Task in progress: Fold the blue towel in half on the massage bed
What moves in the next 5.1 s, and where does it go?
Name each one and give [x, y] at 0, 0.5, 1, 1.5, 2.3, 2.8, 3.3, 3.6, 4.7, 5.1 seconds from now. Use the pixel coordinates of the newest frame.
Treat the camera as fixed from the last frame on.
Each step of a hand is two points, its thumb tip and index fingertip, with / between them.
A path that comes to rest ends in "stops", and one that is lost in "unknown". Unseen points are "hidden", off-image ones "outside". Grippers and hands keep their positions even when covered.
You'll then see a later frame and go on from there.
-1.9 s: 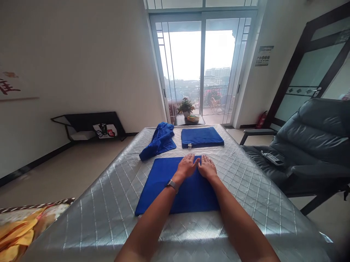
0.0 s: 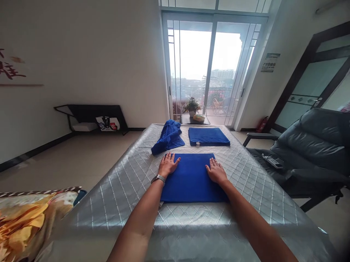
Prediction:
left hand: [180, 159]/[174, 153] [192, 159]/[187, 152] [200, 166]/[194, 160] [174, 171]/[167, 164] [218, 180]/[213, 170] [177, 185]/[173, 173] [176, 188]/[168, 175] [180, 188]/[171, 176] [174, 193]/[163, 181] [176, 195]/[162, 182]
right hand: [206, 165]/[211, 159] [207, 166]/[210, 159] [207, 166]/[210, 159] [208, 166]/[211, 159] [213, 182]/[213, 171] [211, 180]/[213, 171] [214, 189]/[215, 178] stops

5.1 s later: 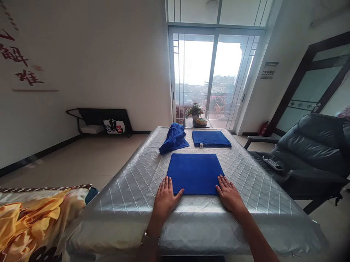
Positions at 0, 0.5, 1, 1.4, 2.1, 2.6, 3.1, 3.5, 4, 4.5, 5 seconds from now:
left hand: [183, 189]/[170, 177] [183, 188]/[170, 177] [181, 187]/[169, 176] [210, 184]/[206, 172] [184, 170]/[175, 164] [180, 170]/[172, 164] [179, 171]/[172, 165] [177, 169]/[171, 164] [213, 161]/[209, 158] [189, 158]/[183, 154] [181, 157]/[175, 154]

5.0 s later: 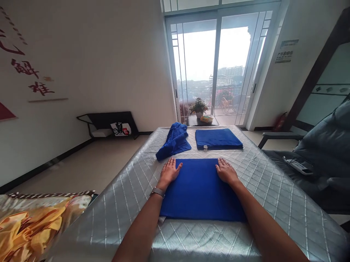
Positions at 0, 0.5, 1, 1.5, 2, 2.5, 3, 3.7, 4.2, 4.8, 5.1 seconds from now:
left hand: [181, 164]/[174, 159] [180, 163]/[173, 159] [179, 164]/[173, 159] [179, 164]/[173, 158] [179, 164]/[175, 159] [179, 164]/[175, 159] [179, 164]/[174, 159] [184, 163]/[176, 158] [223, 167]/[219, 161] [181, 165]/[174, 160] [181, 165]/[174, 160]
right hand: [217, 165]/[219, 159] [217, 167]/[219, 160] [214, 170]/[218, 163] [217, 168]/[218, 160] [222, 170]/[213, 158] [217, 168]/[215, 160] [214, 166]/[218, 159] [214, 166]/[218, 159] [217, 169]/[217, 160] [215, 166]/[218, 159] [215, 165]/[218, 159]

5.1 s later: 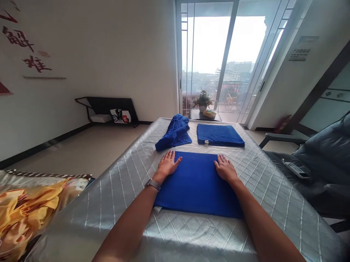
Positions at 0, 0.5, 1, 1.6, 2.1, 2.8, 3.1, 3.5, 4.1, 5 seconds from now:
left hand: [181, 158]/[173, 152] [181, 157]/[174, 152] [181, 157]/[174, 151] [184, 158]/[180, 151] [218, 172]/[212, 163] [180, 170]/[174, 161] [179, 169]/[172, 160] [226, 184]/[218, 171] [177, 183]/[171, 170] [216, 198]/[212, 180]
right hand: [215, 161]/[218, 155] [215, 164]/[218, 157] [216, 166]/[218, 158] [216, 171]/[219, 163] [217, 171]/[218, 163] [218, 174]/[221, 165] [219, 181]/[222, 172] [220, 182]/[222, 172] [219, 181]/[222, 171] [221, 197]/[223, 183]

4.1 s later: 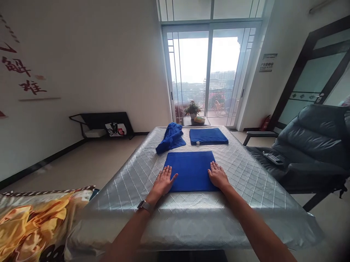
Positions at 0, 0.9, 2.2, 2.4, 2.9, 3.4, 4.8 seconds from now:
left hand: [177, 175]/[170, 167] [206, 179]/[203, 168] [179, 183]/[169, 172] [179, 183]/[168, 172] [178, 184]/[168, 172] [181, 178]/[170, 170] [178, 168]/[169, 162]
right hand: [209, 170]/[211, 163] [210, 180]/[211, 171] [209, 176]/[211, 169] [207, 169]/[210, 162] [206, 168]/[210, 162] stops

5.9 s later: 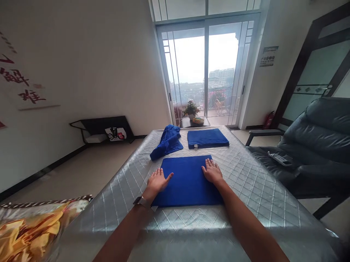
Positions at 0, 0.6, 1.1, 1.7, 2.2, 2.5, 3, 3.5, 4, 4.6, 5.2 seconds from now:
left hand: [173, 173]/[162, 168] [200, 167]/[194, 162] [171, 166]/[164, 163] [171, 166]/[165, 163] [171, 167]/[164, 163] [176, 167]/[170, 162] [209, 159]/[206, 156] [177, 162]/[171, 158] [173, 162]/[167, 158] stops
right hand: [203, 166]/[207, 160] [203, 166]/[206, 160] [203, 166]/[207, 160] [203, 164]/[207, 158] [202, 161]/[207, 155] [202, 161]/[206, 155] [204, 163]/[205, 156] [203, 161]/[206, 155] [203, 161]/[207, 156] [208, 161]/[210, 155] [208, 160]/[207, 155]

